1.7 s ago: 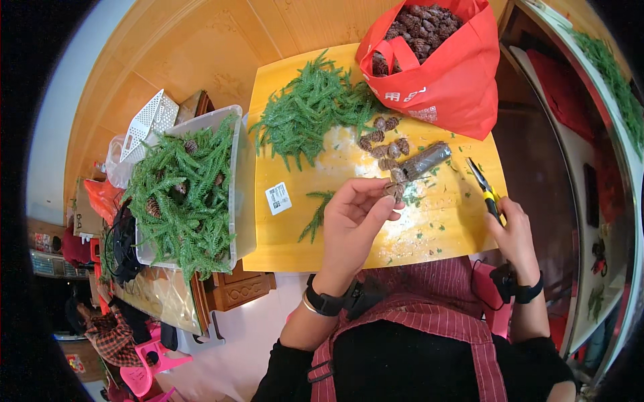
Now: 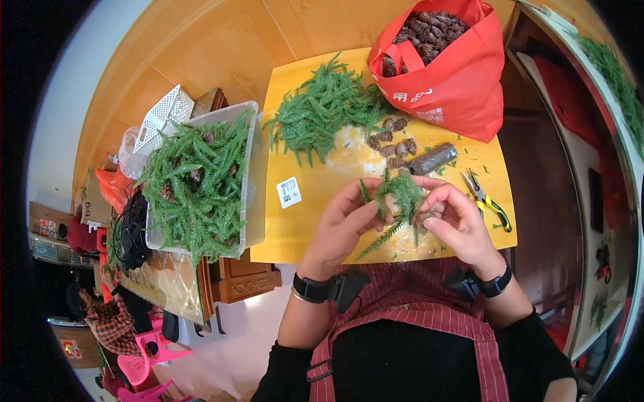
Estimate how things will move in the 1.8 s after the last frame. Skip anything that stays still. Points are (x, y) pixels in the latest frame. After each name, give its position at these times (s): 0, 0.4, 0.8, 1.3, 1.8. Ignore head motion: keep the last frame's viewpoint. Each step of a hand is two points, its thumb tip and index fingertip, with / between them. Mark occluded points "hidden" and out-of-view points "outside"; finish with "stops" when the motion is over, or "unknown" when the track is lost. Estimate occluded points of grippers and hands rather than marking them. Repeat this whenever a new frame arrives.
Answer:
small brown pine cone with wire: (428, 218) (423, 217) (440, 217) (409, 211) (378, 206)
green artificial pine sprig: (399, 201) (397, 201) (411, 197) (419, 238) (407, 198)
left hand: (376, 208)/(378, 179) (386, 197)/(393, 176) (365, 179)/(386, 158) (412, 221)/(410, 203) (394, 212)/(395, 188)
right hand: (428, 222)/(428, 207) (417, 229)/(417, 214) (432, 221)/(429, 208) (440, 221)/(420, 216) (448, 243)/(452, 233)

